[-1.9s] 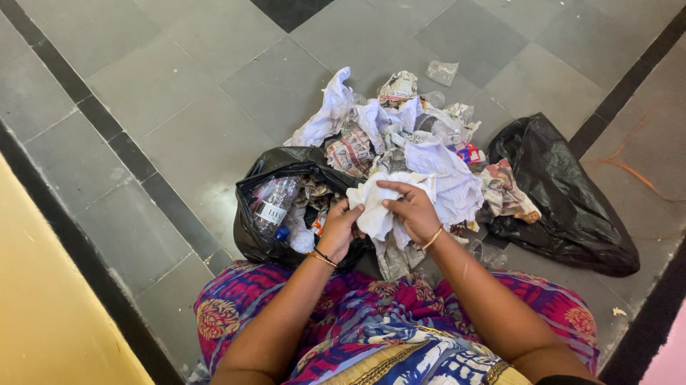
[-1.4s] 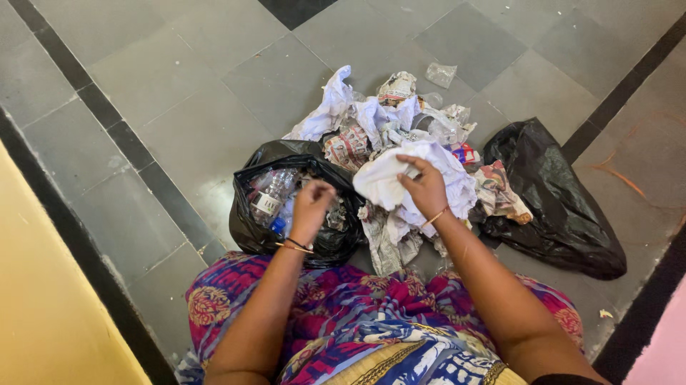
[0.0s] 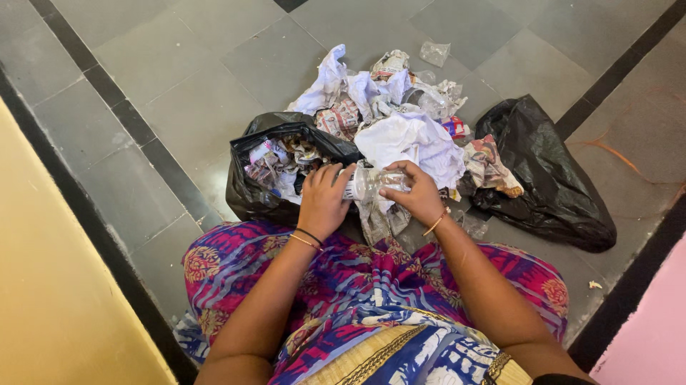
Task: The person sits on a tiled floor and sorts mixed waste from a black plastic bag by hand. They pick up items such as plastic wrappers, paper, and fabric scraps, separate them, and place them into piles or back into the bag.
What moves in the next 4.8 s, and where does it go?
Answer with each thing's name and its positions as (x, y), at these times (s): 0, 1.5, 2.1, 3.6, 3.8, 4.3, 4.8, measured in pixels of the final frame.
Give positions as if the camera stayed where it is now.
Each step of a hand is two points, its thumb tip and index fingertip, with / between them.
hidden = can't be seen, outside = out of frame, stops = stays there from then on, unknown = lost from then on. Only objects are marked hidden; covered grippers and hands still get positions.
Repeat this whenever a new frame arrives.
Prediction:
clear plastic bottle with white label: (371, 184) (381, 132) (362, 116) stops
pale lavender crumpled paper: hidden hidden hidden hidden hidden (331, 182) (357, 191)
left hand: (350, 202)/(353, 165) (381, 300)/(382, 309) (322, 221)/(318, 203) (309, 208)/(301, 203) (305, 200)/(298, 193) (325, 192)/(315, 177) (350, 206)/(347, 190)
right hand: (382, 194)/(388, 171) (409, 156)/(425, 131) (405, 175)/(398, 152) (379, 194)/(378, 170) (381, 194)/(376, 177) (373, 197)/(370, 187) (360, 201)/(364, 183)

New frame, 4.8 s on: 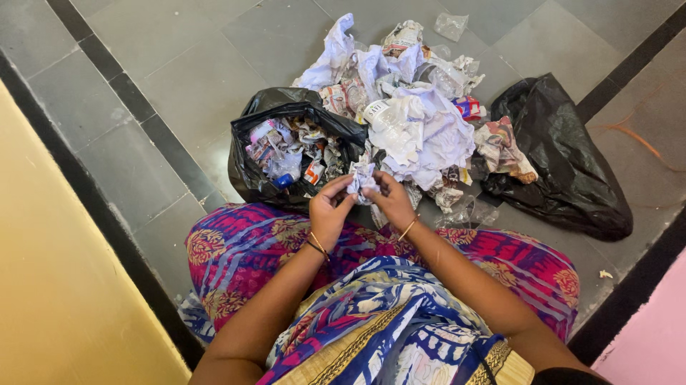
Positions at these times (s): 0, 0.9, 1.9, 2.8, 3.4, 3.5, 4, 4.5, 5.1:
pale lavender crumpled paper: (362, 180) (362, 187) (357, 185) (400, 166) (422, 134) (407, 136) (384, 147) (388, 174) (384, 176)
left hand: (354, 196)/(351, 179) (341, 186)/(346, 179) (334, 179)/(338, 176) (313, 175)/(308, 163) (327, 184)/(323, 174) (321, 190)/(315, 176) (311, 194)/(314, 180) (316, 187)/(319, 172) (316, 191)/(320, 175)
right hand: (365, 191)/(369, 171) (390, 173)/(380, 168) (381, 186)/(376, 179) (481, 147)/(474, 140) (467, 131)/(474, 117) (443, 143)/(451, 127) (407, 171)/(415, 156) (362, 231)/(366, 223) (369, 216)/(353, 205)

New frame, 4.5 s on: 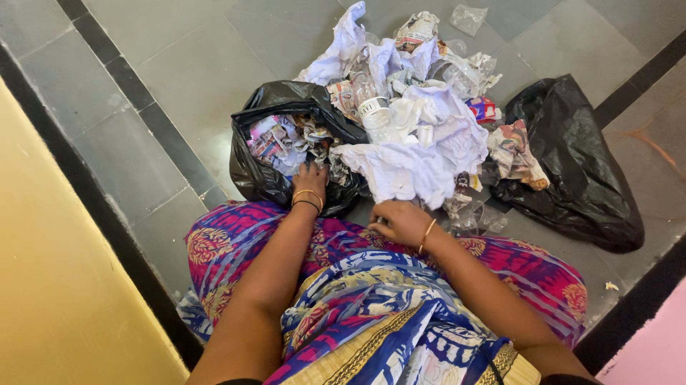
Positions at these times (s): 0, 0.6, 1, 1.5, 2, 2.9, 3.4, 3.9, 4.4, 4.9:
pale lavender crumpled paper: (399, 171) (394, 173) (397, 155) (414, 156) (406, 165) stops
small orange and white wrapper: hidden hidden hidden hidden (333, 169) (377, 197) (380, 189) (373, 194) (426, 166) (429, 166)
left hand: (322, 180)/(326, 165) (322, 184)/(326, 168) (320, 183)/(319, 174) (321, 183)/(321, 177) (336, 171)/(325, 157) (362, 186)/(369, 187) (369, 197)/(372, 191) (366, 198)/(363, 197) (343, 185)/(341, 177) (308, 177)/(299, 164)
right hand: (369, 228)/(373, 220) (377, 212)/(361, 200) (401, 182)/(391, 168) (410, 186)/(400, 168) (390, 192)/(385, 185) (381, 190)/(381, 183) (395, 184)/(390, 184) (382, 197)/(381, 189) (434, 171)/(434, 164) (434, 174)/(432, 167)

